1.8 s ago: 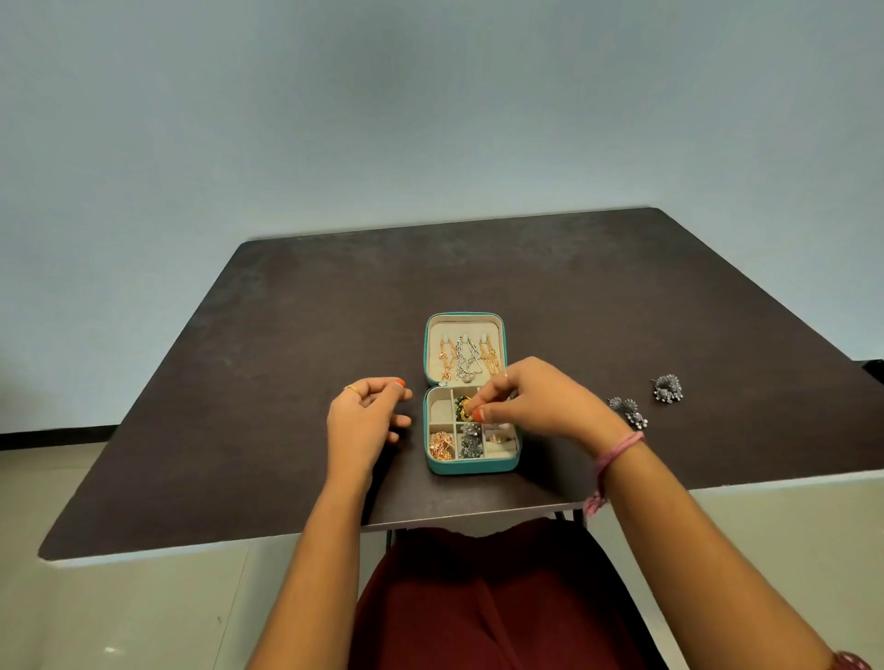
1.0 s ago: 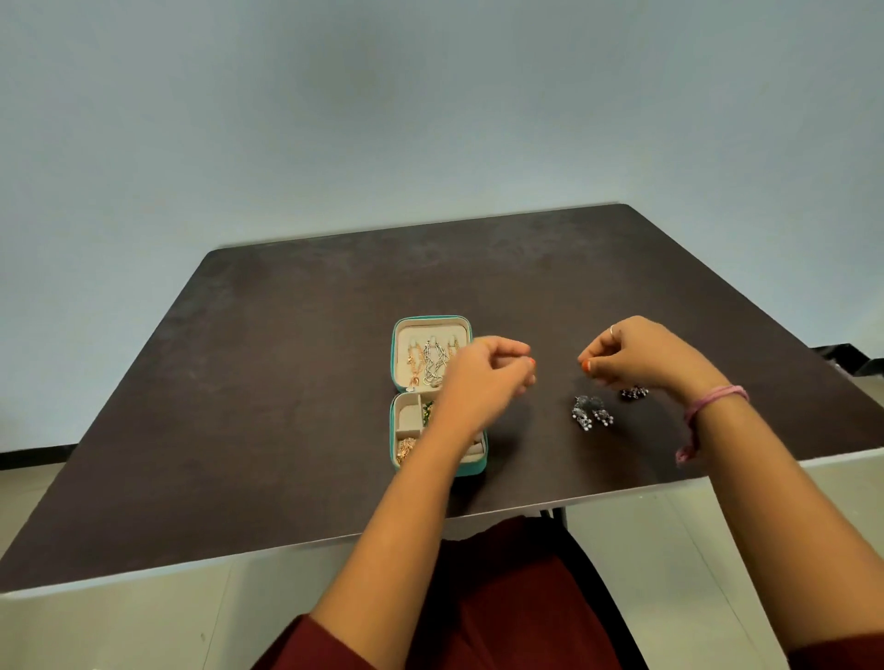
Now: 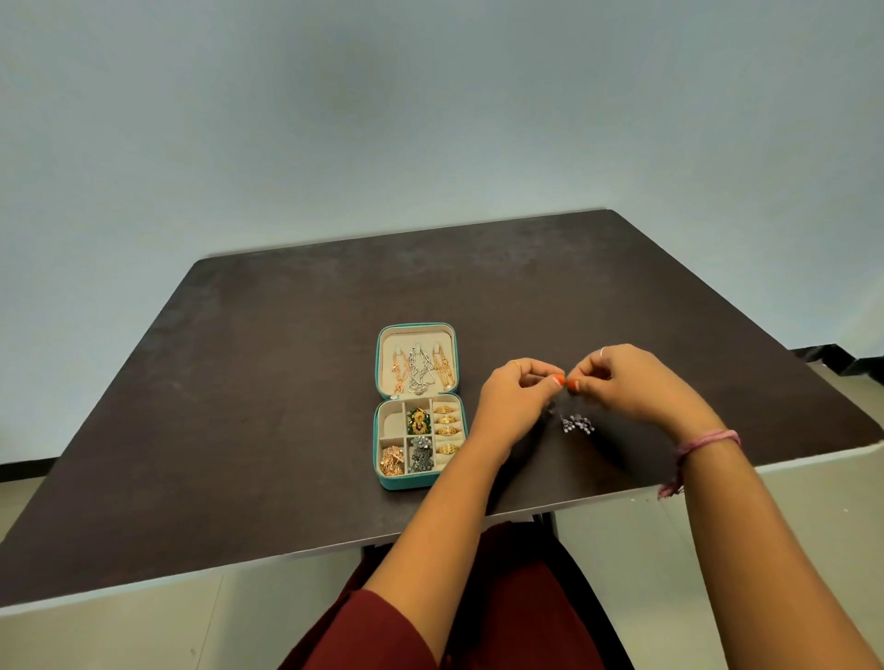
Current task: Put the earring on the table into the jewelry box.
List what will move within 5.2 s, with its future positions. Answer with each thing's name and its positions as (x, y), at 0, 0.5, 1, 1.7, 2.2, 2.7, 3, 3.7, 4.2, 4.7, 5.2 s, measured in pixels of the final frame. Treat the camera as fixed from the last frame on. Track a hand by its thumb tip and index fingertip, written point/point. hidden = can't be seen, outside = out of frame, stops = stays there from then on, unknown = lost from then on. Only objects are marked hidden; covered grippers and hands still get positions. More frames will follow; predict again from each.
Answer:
dark silver dangling earring: (551, 407) (516, 356) (451, 335) (382, 333) (355, 366) (374, 415) (381, 420) (378, 425) hidden hidden hidden
dark silver dangling earring: (577, 417) (556, 341) (520, 322) (440, 326) (389, 341) (387, 352) (386, 368) (381, 419) (367, 419) (371, 420) hidden
left hand: (559, 378)/(565, 375) (525, 314)/(530, 307) (465, 300)/(477, 290) (384, 294)/(397, 281) (362, 339)/(365, 334) (380, 383)/(381, 379) (387, 394)/(388, 396) (384, 406)/(391, 411) (380, 399)/(375, 396) (364, 395)/(364, 393) (356, 381)/(352, 379)
right hand: (572, 383)/(568, 391) (563, 307)/(557, 307) (531, 279)/(520, 277) (480, 261)/(441, 283) (428, 285)/(396, 302) (414, 310)/(393, 313) (398, 343)/(391, 328) (382, 388)/(371, 382) (372, 393)/(359, 386) (378, 401)/(376, 406) (402, 363)/(398, 369)

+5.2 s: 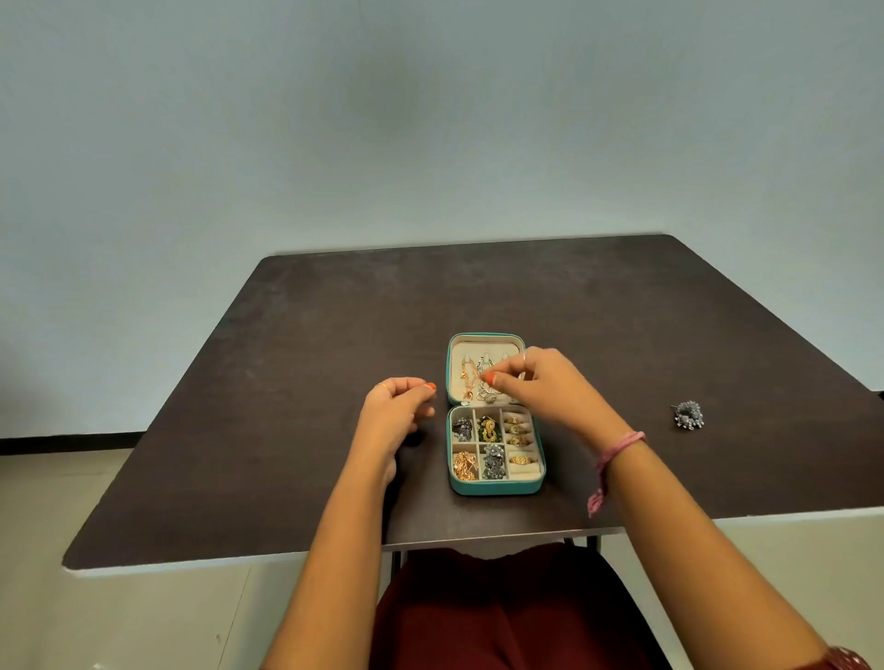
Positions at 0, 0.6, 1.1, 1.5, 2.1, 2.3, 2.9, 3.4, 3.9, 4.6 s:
dark silver dangling earring: (682, 416) (682, 416) (682, 416) (695, 420) (692, 394) (680, 391) (614, 345) (571, 337) (526, 357) (474, 409)
dark silver dangling earring: (695, 414) (695, 414) (695, 414) (709, 419) (705, 393) (701, 380) (667, 348) (623, 346) (592, 347) (546, 366)
left hand: (432, 385)/(428, 384) (548, 340)/(542, 337) (658, 388)/(649, 380) (681, 400)/(684, 403) (678, 376)/(684, 374) (672, 354)/(675, 351) (608, 312)/(620, 297) (559, 307)/(570, 297) (514, 326)/(525, 316) (459, 386)/(466, 379)
right hand: (482, 372)/(476, 378) (634, 347)/(620, 343) (705, 396)/(699, 396) (695, 404)/(693, 406) (710, 370)/(699, 369) (713, 349)/(701, 340) (686, 294)/(646, 305) (638, 302)/(604, 308) (618, 302)/(580, 310) (558, 331)/(530, 330)

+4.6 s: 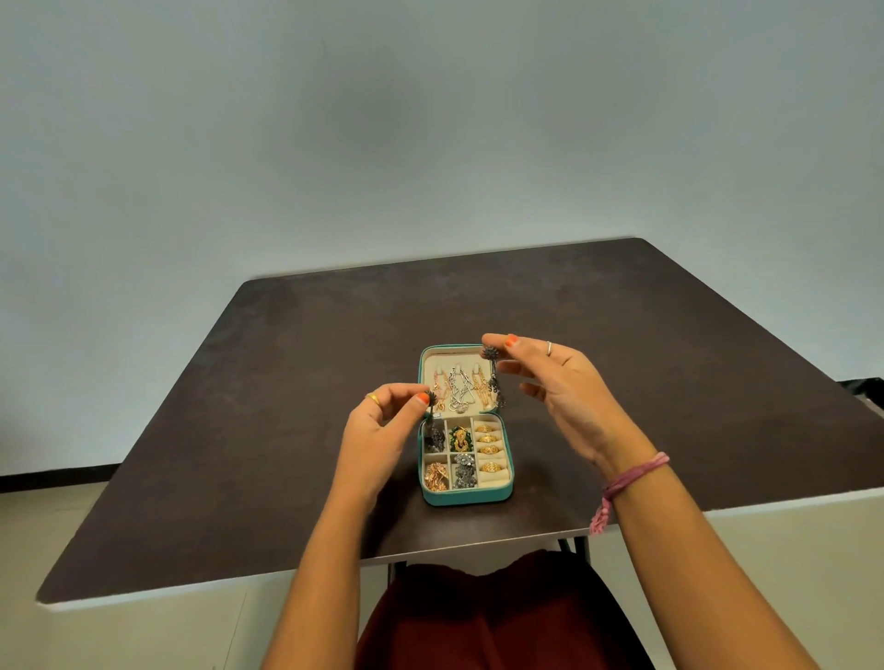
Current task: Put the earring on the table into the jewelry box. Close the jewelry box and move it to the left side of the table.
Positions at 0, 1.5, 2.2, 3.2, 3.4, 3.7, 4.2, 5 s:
dark silver dangling earring: (493, 373) (432, 435) hidden hidden hidden hidden hidden hidden
left hand: (422, 397)/(428, 390) (411, 418)/(413, 411) (383, 406)/(383, 387) (434, 418)/(437, 421) (434, 412)/(426, 408) (392, 396)/(393, 388) (386, 386)/(404, 375) (405, 355)/(408, 346)
right hand: (508, 339)/(483, 339) (430, 413)/(420, 412) (479, 364)/(465, 360) (501, 396)/(492, 388) (501, 396)/(491, 388) (509, 385)/(507, 367) (507, 366)/(488, 366) (511, 333)/(485, 335)

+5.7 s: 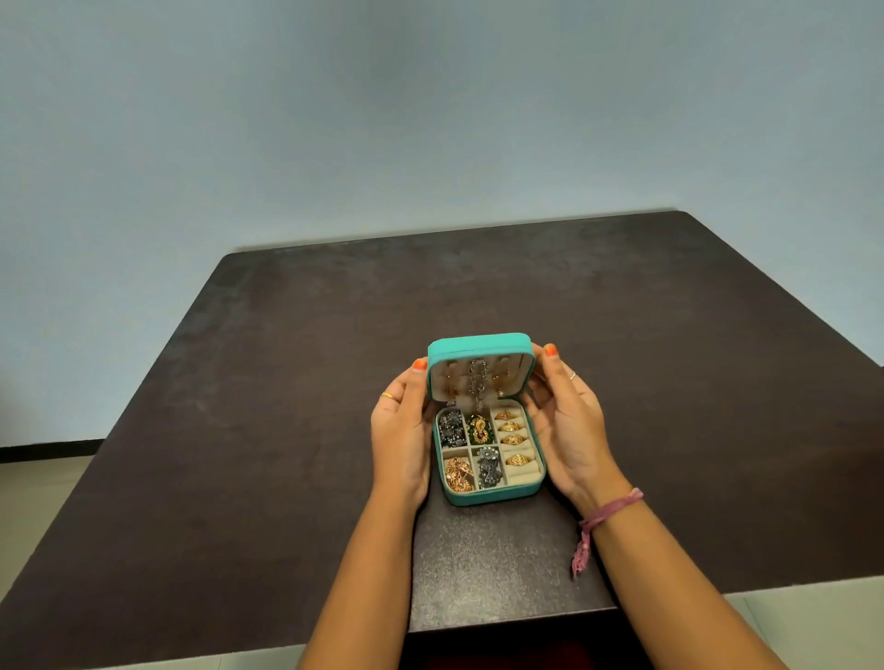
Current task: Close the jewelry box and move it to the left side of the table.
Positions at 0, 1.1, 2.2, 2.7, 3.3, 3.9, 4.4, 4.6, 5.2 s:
teal jewelry box: (485, 421) (488, 431) (484, 426) (486, 429) (488, 428) (492, 430) (493, 429) (494, 430) (419, 407)
left hand: (426, 365)/(442, 366) (423, 416)/(458, 373) (443, 503)/(452, 502) (419, 429)/(425, 453) (462, 430)/(433, 394) (464, 431)/(436, 393) (465, 430)/(437, 391) (437, 423)/(428, 399) (350, 426)/(368, 404)
right hand: (545, 351)/(520, 345) (504, 412)/(494, 377) (481, 483)/(489, 372) (507, 489)/(539, 430) (487, 508)/(499, 521) (538, 400)/(540, 402) (519, 393)/(505, 379) (543, 425)/(536, 394) (466, 444)/(444, 389)

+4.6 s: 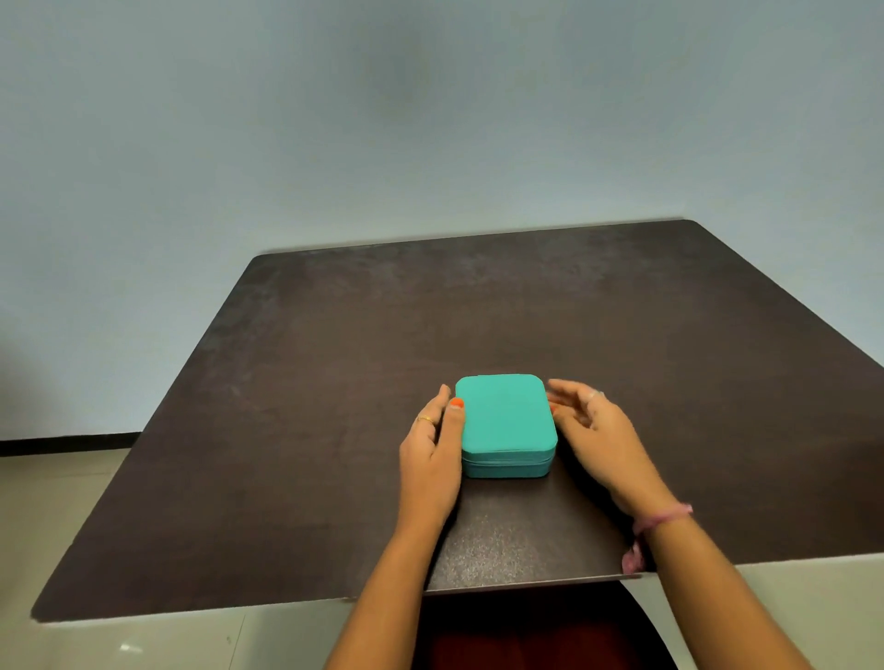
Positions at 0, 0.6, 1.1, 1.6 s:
teal jewelry box: (506, 424) (425, 401) (264, 365) (228, 356)
left hand: (456, 402)/(447, 383) (377, 403)/(394, 385) (206, 362)/(229, 350) (176, 358)/(197, 354)
right hand: (553, 410)/(547, 382) (482, 424)/(462, 373) (319, 390)/(306, 346) (277, 380)/(273, 343)

